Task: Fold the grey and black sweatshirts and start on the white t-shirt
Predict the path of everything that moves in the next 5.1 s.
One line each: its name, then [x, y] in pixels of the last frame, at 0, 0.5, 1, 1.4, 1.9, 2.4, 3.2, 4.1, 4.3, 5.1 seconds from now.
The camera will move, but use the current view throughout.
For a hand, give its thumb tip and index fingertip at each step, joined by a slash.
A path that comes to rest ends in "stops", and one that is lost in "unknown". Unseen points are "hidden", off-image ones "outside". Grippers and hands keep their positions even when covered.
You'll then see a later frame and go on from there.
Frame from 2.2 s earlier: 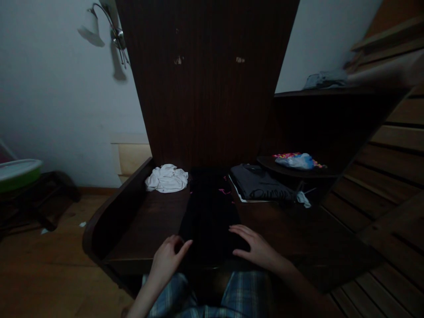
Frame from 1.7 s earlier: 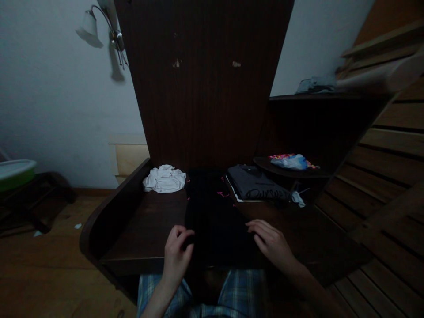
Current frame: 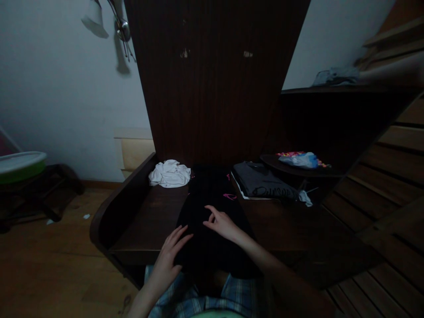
black sweatshirt with pink print: [215, 221] [214, 221] [214, 220] [214, 222] [213, 221] [214, 223] [214, 222] [213, 209] stops
left hand: [177, 262]/[193, 237] [175, 264]/[180, 238] [175, 272]/[183, 259] [174, 277]/[184, 267] [194, 238]/[197, 237] [213, 245]/[209, 223] [214, 241]/[211, 222] [216, 237]/[218, 219] unknown
right hand: [204, 224]/[203, 209] [210, 224]/[206, 217] [214, 233]/[208, 224] [214, 233]/[209, 227] [211, 208]/[209, 200] [206, 209]/[202, 204] [215, 210]/[216, 206] [234, 241]/[222, 224] [240, 233]/[227, 225] [226, 244]/[215, 226]

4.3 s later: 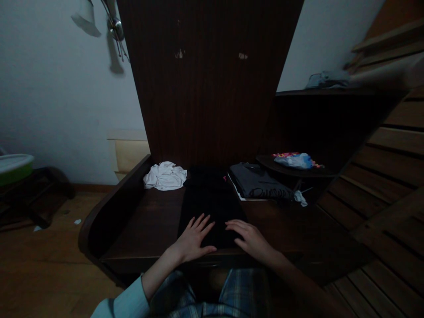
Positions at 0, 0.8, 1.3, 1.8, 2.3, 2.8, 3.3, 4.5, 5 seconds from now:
black sweatshirt with pink print: [210, 210] [212, 210] [212, 210] [212, 210] [212, 209] [212, 209] [210, 215] [211, 220] [212, 227]
right hand: [237, 236]/[224, 229] [224, 248]/[213, 229] [224, 247]/[215, 228] [240, 214]/[232, 215] [219, 243]/[215, 229] [224, 248]/[215, 241] [249, 254]/[244, 254] [217, 182]/[215, 180] [211, 229]/[206, 218]

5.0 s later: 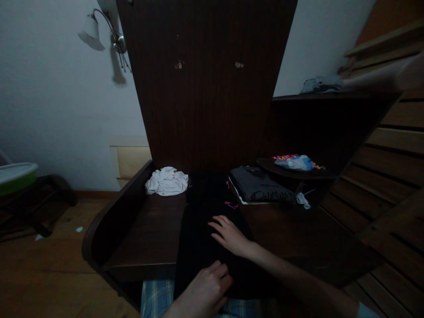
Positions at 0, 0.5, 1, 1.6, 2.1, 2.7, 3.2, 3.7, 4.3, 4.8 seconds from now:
left hand: [225, 296]/[231, 289] [215, 255]/[221, 254] [219, 267]/[224, 247] [220, 270]/[225, 247] [222, 276]/[224, 245] [222, 279]/[224, 245] [210, 227]/[215, 221] [190, 194]/[189, 194] stops
right hand: [214, 234]/[208, 222] [219, 262]/[210, 250] [212, 198]/[210, 193] [207, 195]/[206, 189] [204, 193]/[206, 189] [206, 192]/[205, 188] [208, 194]/[206, 189] [205, 192]/[203, 185] [208, 192]/[208, 187] [209, 192]/[210, 190]

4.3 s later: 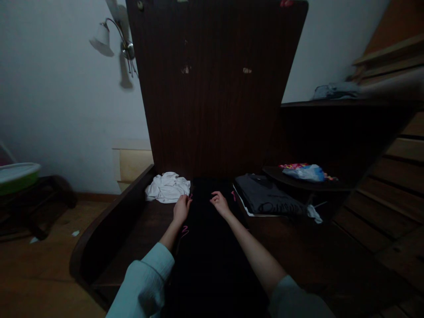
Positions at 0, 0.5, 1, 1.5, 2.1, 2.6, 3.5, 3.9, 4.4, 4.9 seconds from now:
left hand: [190, 200]/[190, 202] [191, 201]/[190, 202] [211, 218]/[212, 219] [214, 220]/[214, 216] [219, 219]/[218, 221] [216, 223]/[218, 211] [227, 269]/[230, 246] [227, 271]/[232, 250] [226, 270]/[231, 249] [222, 267]/[227, 249]
right hand: [211, 200]/[211, 195] [212, 200]/[213, 198] [216, 196]/[216, 196] [216, 201]/[216, 196] [219, 195]/[221, 193] [217, 199]/[213, 197] [215, 201]/[211, 196] [212, 195]/[208, 190] [212, 217]/[212, 204] [211, 223]/[209, 212]

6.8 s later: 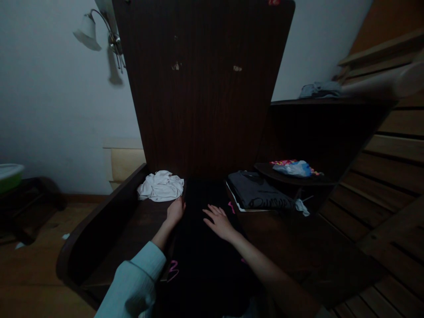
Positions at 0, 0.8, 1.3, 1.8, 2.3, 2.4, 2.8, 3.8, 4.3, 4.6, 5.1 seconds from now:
black sweatshirt with pink print: [207, 246] [208, 243] [208, 245] [207, 245] [209, 245] [209, 245] [208, 243] [207, 235] [205, 235] [205, 237] [208, 241]
left hand: [184, 203]/[183, 203] [207, 222]/[217, 223] [210, 220]/[212, 222] [216, 231]/[222, 226] [210, 228]/[219, 226] [209, 228]/[219, 226] [209, 226]/[218, 225] [209, 227]/[217, 226] [210, 228]/[218, 226] [211, 227]/[219, 225] [204, 289]/[207, 258]
right hand: [205, 219]/[203, 211] [225, 199]/[215, 196] [222, 201]/[219, 199] [225, 200]/[221, 198] [215, 210]/[213, 206] [215, 210]/[212, 206] [214, 210]/[211, 203] [207, 194]/[202, 187] [207, 188]/[204, 186] [205, 189]/[204, 179] [223, 282]/[220, 253]

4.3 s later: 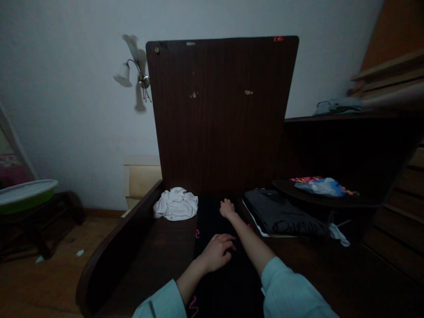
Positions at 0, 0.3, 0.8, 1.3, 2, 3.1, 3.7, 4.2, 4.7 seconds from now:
black sweatshirt with pink print: [223, 262] [223, 265] [228, 270] [229, 271] [230, 276] [231, 266] [230, 261] [227, 254] [228, 254]
left hand: [228, 254]/[237, 252] [230, 253]/[238, 251] outside/[228, 294] [233, 297]/[226, 269] [227, 234]/[219, 223] [219, 222]/[212, 220] [224, 241]/[217, 226] [222, 230]/[217, 218] [220, 233]/[215, 220]
right hand: [221, 207]/[218, 204] [220, 207]/[218, 197] outside/[243, 288] [238, 294]/[235, 269] [224, 229]/[226, 220] [229, 218]/[231, 219] [228, 238]/[230, 225] [227, 227]/[228, 218] [232, 226]/[228, 222]

